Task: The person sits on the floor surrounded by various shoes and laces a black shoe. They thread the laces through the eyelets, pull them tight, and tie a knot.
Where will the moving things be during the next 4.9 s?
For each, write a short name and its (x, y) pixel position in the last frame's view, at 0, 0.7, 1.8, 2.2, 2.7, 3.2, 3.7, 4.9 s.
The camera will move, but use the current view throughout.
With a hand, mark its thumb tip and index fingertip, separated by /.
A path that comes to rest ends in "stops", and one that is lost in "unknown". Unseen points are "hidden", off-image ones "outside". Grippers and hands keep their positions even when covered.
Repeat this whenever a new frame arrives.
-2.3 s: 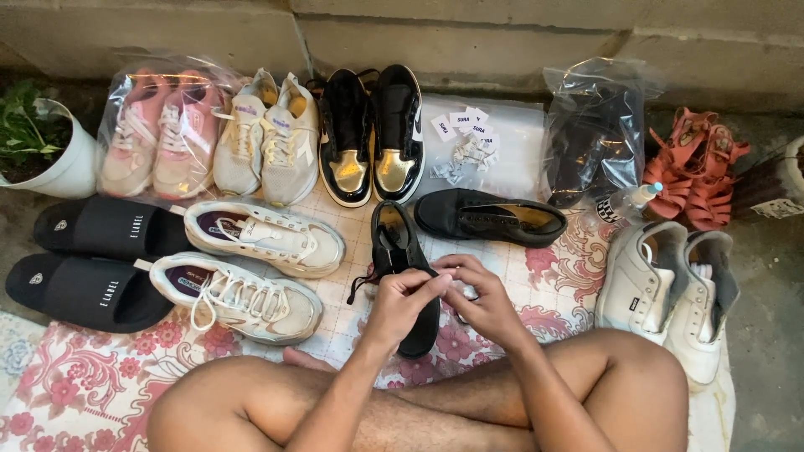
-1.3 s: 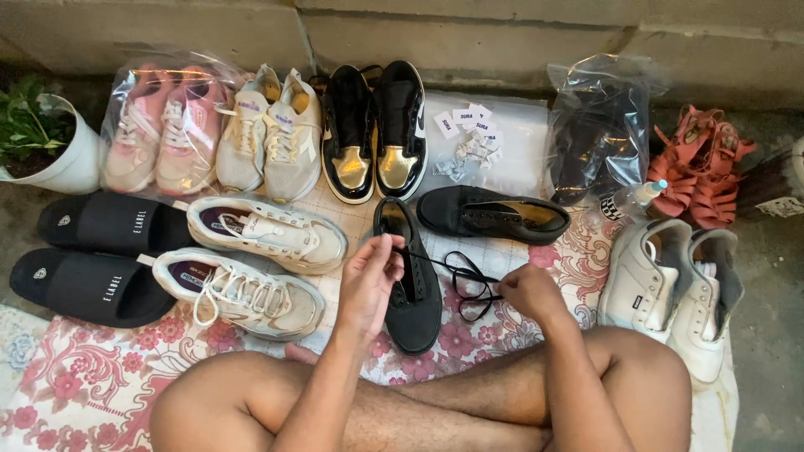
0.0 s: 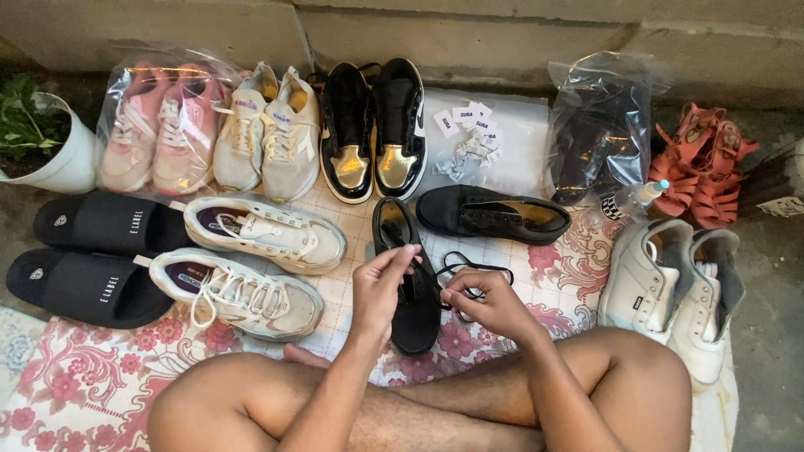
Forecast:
black shoelace: (462, 274) (463, 280) (485, 269) (462, 269) (464, 278) (468, 266) (464, 277) (506, 277)
left hand: (411, 249)/(420, 248) (373, 235)/(384, 234) (437, 262)/(439, 258) (431, 262)/(435, 260) (460, 308)/(469, 297) (459, 278)/(466, 264) (434, 262)/(439, 260) (385, 272)/(394, 240)
right hand: (447, 296)/(451, 306) (496, 295)/(499, 300) (427, 288)/(429, 270) (448, 280)/(451, 290) (469, 280)/(473, 291) (458, 308)/(468, 318) (469, 299)/(473, 306) (403, 319)/(435, 270)

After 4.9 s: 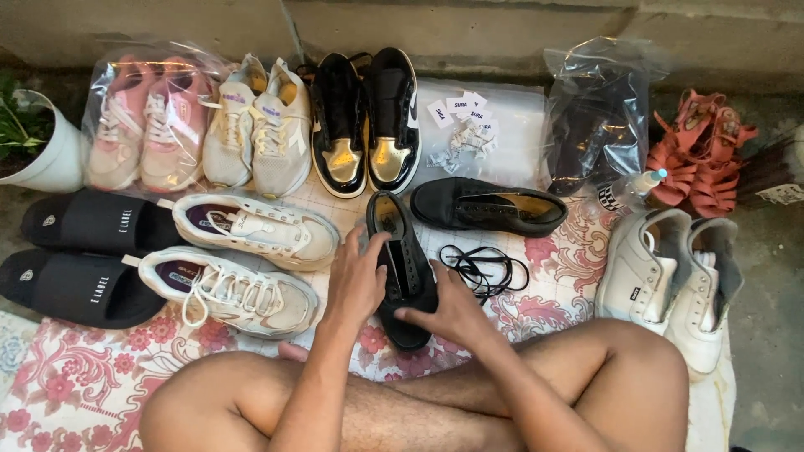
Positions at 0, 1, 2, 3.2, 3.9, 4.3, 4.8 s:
black canvas sneaker: (402, 270) (426, 236) (418, 234) (415, 245) (415, 254) (409, 262) (418, 264)
black shoelace: (482, 271) (482, 271) (482, 271) (468, 282) (467, 283) (473, 274) (481, 265)
left hand: (381, 269)/(389, 236) (445, 272)/(415, 228) (411, 265)/(373, 218) (396, 261)/(369, 223) (394, 266)/(372, 229) (397, 269)/(377, 232) (410, 275)/(392, 238)
right hand: (399, 316)/(431, 265) (435, 305)/(456, 233) (413, 313)/(451, 237) (461, 262)/(463, 257) (468, 261)/(469, 259) (450, 288)/(443, 287) (433, 283)/(431, 285)

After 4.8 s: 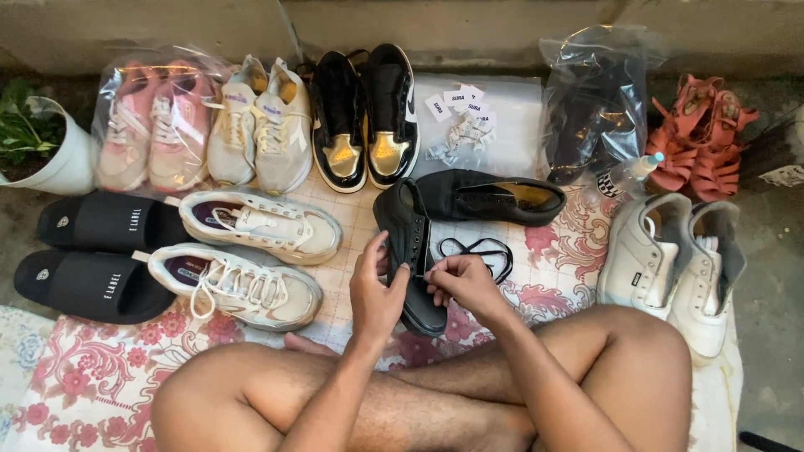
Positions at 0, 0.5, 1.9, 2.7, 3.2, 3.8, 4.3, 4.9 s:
left hand: (406, 269)/(388, 233) (409, 273)/(405, 243) (393, 284)/(403, 256) (385, 272)/(385, 236) (391, 276)/(401, 254) (399, 303)/(394, 284) (399, 304)/(395, 284) (401, 312)/(393, 285)
right hand: (430, 277)/(429, 279) (431, 282)/(430, 285) (414, 295)/(407, 282) (416, 294)/(402, 284) (412, 291)/(398, 295) (415, 294)/(397, 297) (416, 296)/(396, 282) (421, 294)/(421, 289)

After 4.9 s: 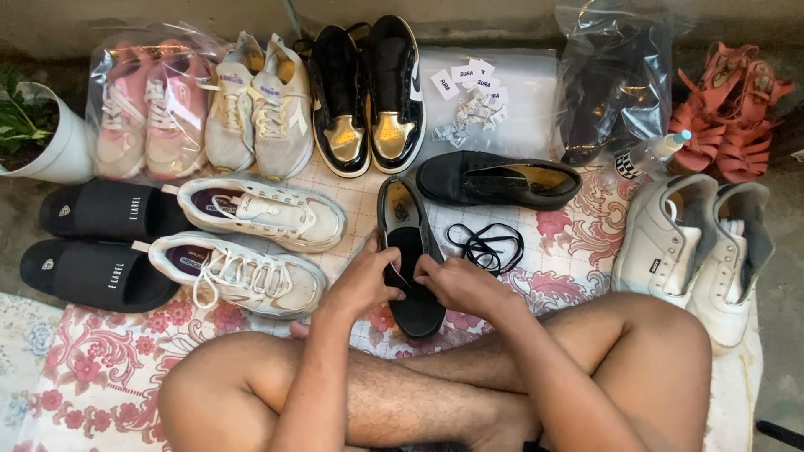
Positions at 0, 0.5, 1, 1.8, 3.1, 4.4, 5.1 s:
black shoelace: (484, 247) (475, 246) (467, 253) (470, 253) (451, 266) (464, 265) (460, 268)
left hand: (403, 301)/(395, 273) (402, 302)/(393, 272) (399, 300)/(401, 265) (416, 292)/(418, 286) (367, 280)/(350, 303) (352, 299)/(335, 311) (401, 308)/(397, 308)
right hand: (423, 282)/(424, 277) (443, 278)/(441, 273) (457, 268)/(455, 261) (453, 263)/(448, 258) (447, 253)/(444, 248) (491, 271)/(495, 271) (472, 253)/(466, 241)

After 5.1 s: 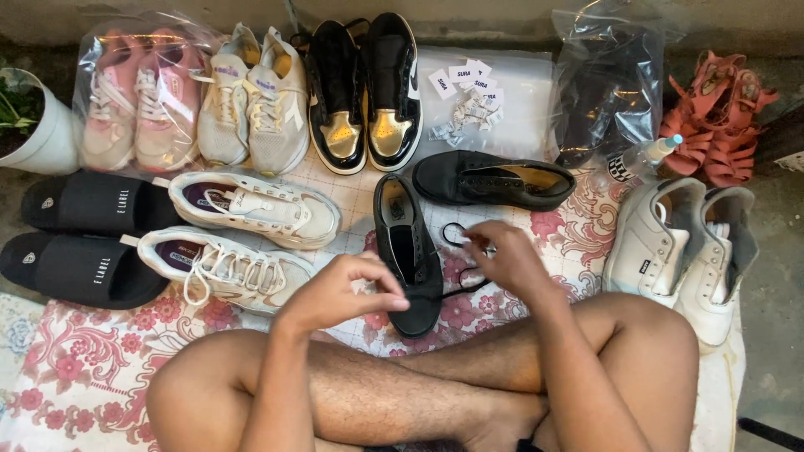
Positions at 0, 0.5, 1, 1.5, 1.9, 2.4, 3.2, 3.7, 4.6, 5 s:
black shoelace: (461, 266) (483, 248) (481, 249) (480, 249) (480, 247) (479, 247) (468, 252) (470, 251) (461, 255) (454, 263)
left hand: (405, 305)/(400, 305) (418, 298)/(420, 295) (420, 288)/(422, 286) (421, 290)/(423, 290) (419, 285)/(420, 290) (417, 285)/(410, 296) (391, 328)/(374, 334) (386, 333)/(373, 338) (388, 277)/(384, 287) (354, 291)/(349, 300)
right hand: (472, 251)/(466, 239) (421, 272)/(426, 262) (418, 278)/(414, 267) (425, 289)/(418, 279) (421, 281)/(420, 272) (425, 276)/(428, 276) (437, 283)/(436, 284) (425, 281)/(423, 277) (445, 271)/(448, 280) (449, 274)/(454, 281)

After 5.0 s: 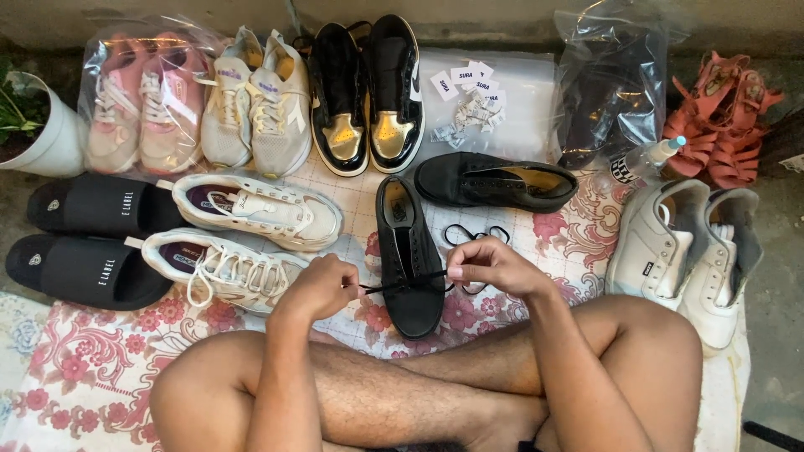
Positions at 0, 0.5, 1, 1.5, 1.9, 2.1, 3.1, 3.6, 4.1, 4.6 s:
black shoelace: (455, 264) (467, 249) (470, 254) (474, 248) (469, 247) (467, 252) (464, 261) (467, 242) (470, 253) (472, 248)
left hand: (355, 292)/(350, 301) (417, 282)/(420, 262) (419, 260)/(416, 245) (410, 260)/(413, 262) (426, 274)/(430, 293) (408, 282)/(420, 283) (418, 255)/(418, 261) (435, 266)/(433, 268) (400, 277)/(387, 281) (394, 297)/(390, 300)
right hand: (450, 274)/(454, 282) (430, 273)/(435, 282) (436, 255)/(434, 270) (443, 309)/(438, 316) (452, 306)/(440, 288) (456, 296)/(445, 278) (449, 263)/(433, 240) (430, 290)/(428, 276) (525, 221)/(510, 248) (416, 300)/(420, 292)

